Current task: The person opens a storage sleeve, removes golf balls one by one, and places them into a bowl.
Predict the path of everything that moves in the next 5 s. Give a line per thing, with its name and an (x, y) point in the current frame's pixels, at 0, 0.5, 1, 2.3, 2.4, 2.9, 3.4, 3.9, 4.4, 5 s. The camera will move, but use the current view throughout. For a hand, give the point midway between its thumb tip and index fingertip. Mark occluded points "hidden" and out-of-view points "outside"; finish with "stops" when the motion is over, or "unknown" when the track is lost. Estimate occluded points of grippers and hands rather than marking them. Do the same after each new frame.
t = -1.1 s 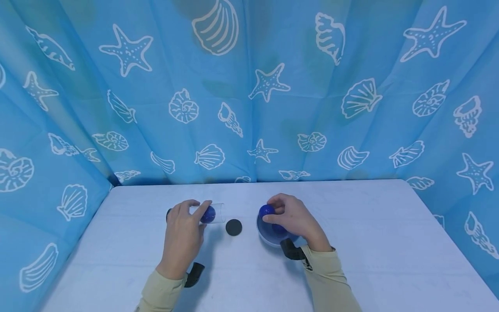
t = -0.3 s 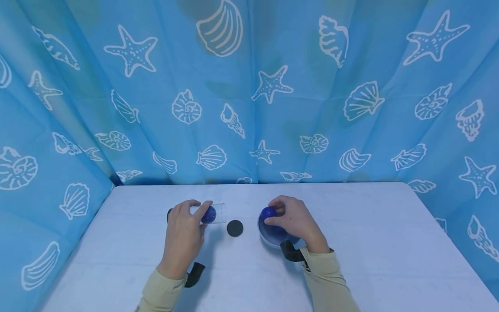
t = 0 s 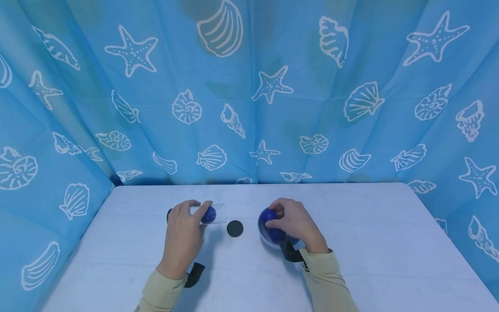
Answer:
blue golf ball: (268, 217) (269, 223) (271, 228) stops
blue golf ball: (208, 214) (208, 214) (208, 214) (208, 213) (208, 213) (208, 213) (192, 212) hidden hidden (223, 216)
right hand: (271, 213) (271, 219) (270, 212) (247, 198) (244, 199) (237, 202) (232, 207) (229, 208) stops

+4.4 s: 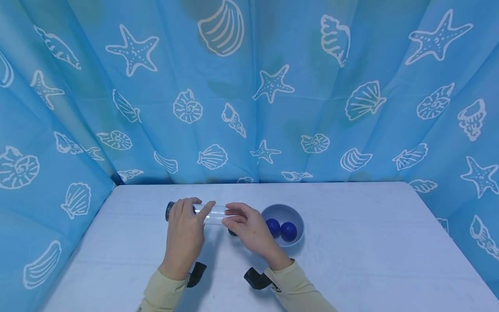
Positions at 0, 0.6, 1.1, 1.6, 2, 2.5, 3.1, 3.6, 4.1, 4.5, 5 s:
blue golf ball: hidden (224, 215) (227, 213) (230, 211) (235, 208) (245, 206) (257, 205) (266, 205) (272, 207) (275, 210) (275, 213)
right hand: (229, 209) (229, 210) (231, 208) (235, 205) (239, 203) (249, 201) (262, 200) (270, 200) (276, 202) (278, 205) (277, 208)

